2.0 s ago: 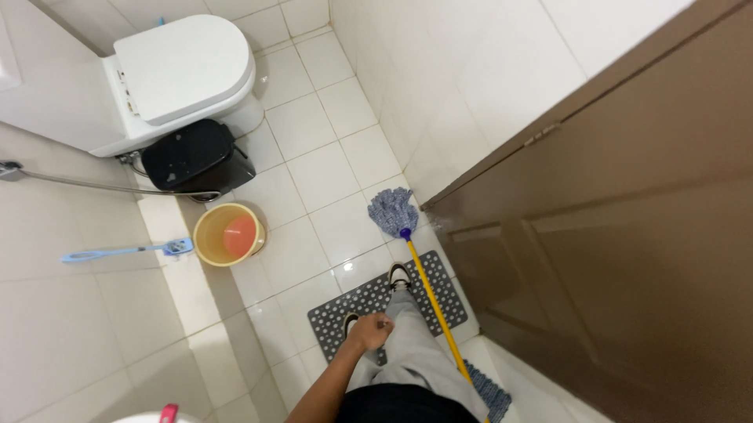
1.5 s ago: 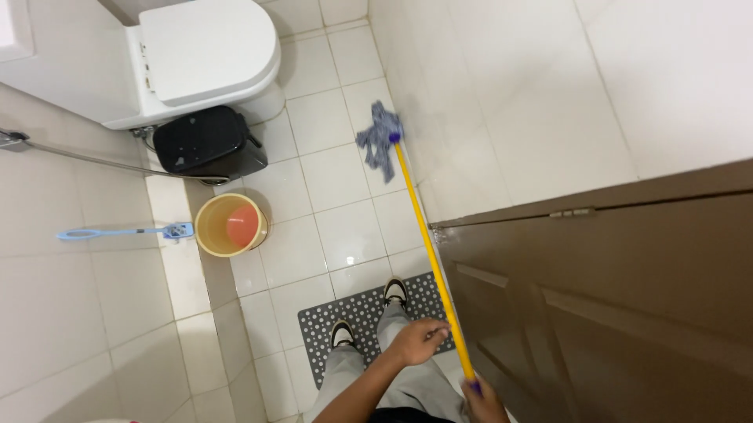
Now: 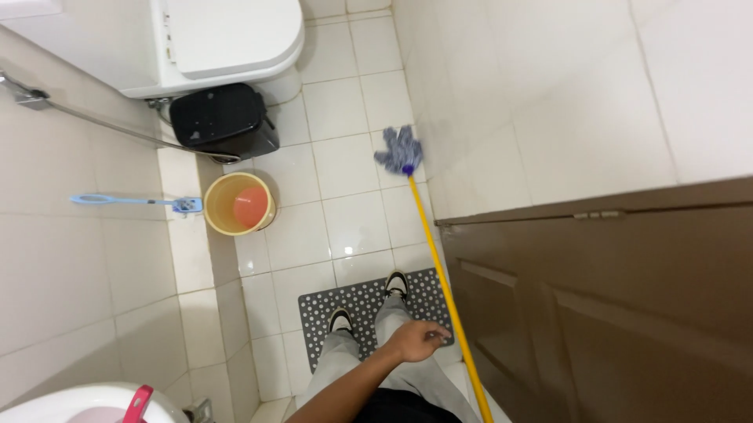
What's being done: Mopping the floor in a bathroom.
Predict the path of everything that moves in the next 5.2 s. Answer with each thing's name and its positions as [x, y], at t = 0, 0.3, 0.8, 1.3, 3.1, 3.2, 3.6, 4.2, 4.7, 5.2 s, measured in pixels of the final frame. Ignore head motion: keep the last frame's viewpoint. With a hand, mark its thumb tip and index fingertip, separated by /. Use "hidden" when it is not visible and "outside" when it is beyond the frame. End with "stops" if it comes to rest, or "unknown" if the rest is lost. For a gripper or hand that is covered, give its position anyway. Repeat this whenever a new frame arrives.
string mop with yellow handle: hidden [422, 173] [413, 203] [405, 315] [401, 339] [408, 327] outside outside outside outside
left hand: [440, 341]/[446, 337] [440, 287]/[447, 264] [420, 308]/[424, 282] [409, 373]/[417, 365] [480, 397]/[463, 401] [461, 390]/[444, 399] outside outside outside outside

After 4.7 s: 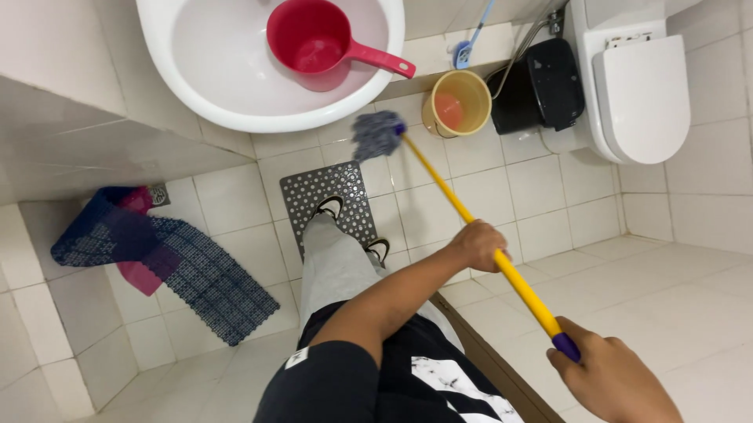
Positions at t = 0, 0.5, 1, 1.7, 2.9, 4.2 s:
string mop with yellow handle: [459, 207] [395, 211] [312, 224] [442, 226] [322, 221] [359, 205]
left hand: [507, 261]/[490, 258] [454, 250]/[441, 257] [376, 257]/[361, 264] [486, 268]/[464, 269] [395, 237]/[378, 245] [349, 162]/[337, 176]
right hand: [555, 352]/[561, 331] [492, 348]/[503, 331] [377, 337]/[384, 291] outside [349, 394]/[390, 389] unknown

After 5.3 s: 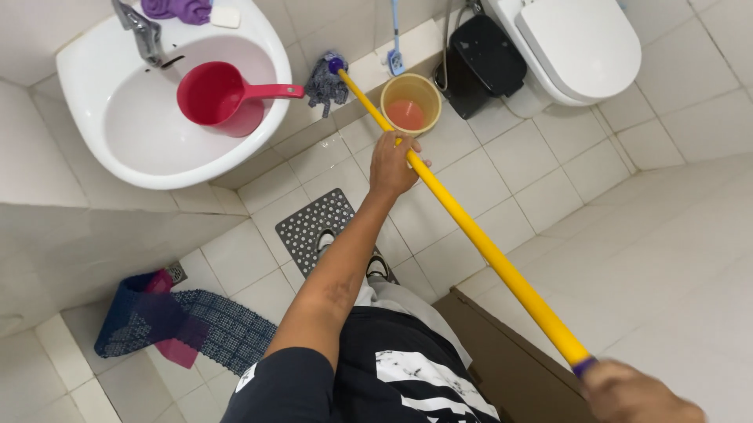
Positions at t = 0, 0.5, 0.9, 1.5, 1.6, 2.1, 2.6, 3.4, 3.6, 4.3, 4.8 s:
string mop with yellow handle: [424, 172] [470, 193] [434, 196] [358, 287] [369, 296] [472, 312] [441, 301] [399, 269] [415, 272] [274, 289] [226, 359]
left hand: [428, 163]/[415, 156] [492, 201]/[468, 195] [465, 207]/[440, 208] [375, 272]/[368, 268] [390, 285]/[382, 279] [529, 307]/[512, 319] [483, 300]/[482, 300] [462, 289]/[459, 291] [478, 335]/[479, 329] [346, 275]/[339, 283] [298, 314]/[290, 331]
right hand: [573, 422]/outside [612, 364]/[605, 382] [604, 372]/[606, 390] [494, 398]/[496, 396] [498, 405]/[501, 406] outside outside outside outside outside outside

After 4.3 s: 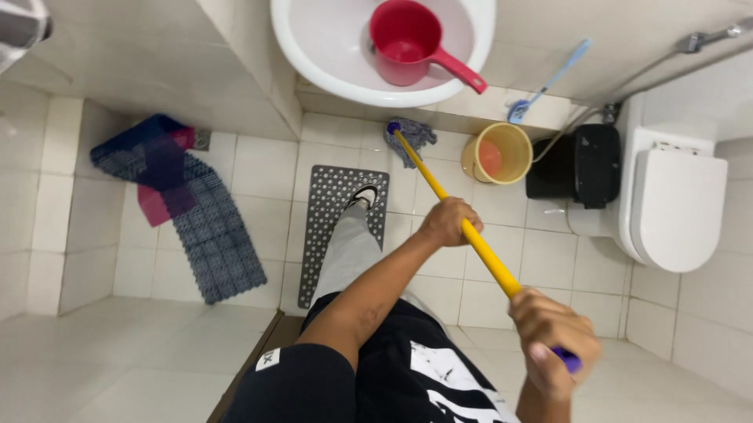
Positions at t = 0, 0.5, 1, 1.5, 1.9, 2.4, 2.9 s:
string mop with yellow handle: [447, 203] [379, 244] [337, 287] [353, 300] [449, 223] [547, 258] [649, 207]
left hand: [478, 226]/[467, 230] [417, 238]/[401, 249] [378, 276]/[363, 292] [394, 294]/[386, 306] [472, 238]/[457, 244] [553, 291]/[535, 290] [642, 231]/[617, 224]
right hand: [528, 346]/[535, 352] [459, 406]/[473, 393] outside [508, 421]/[515, 416] [570, 393]/[580, 395] outside outside

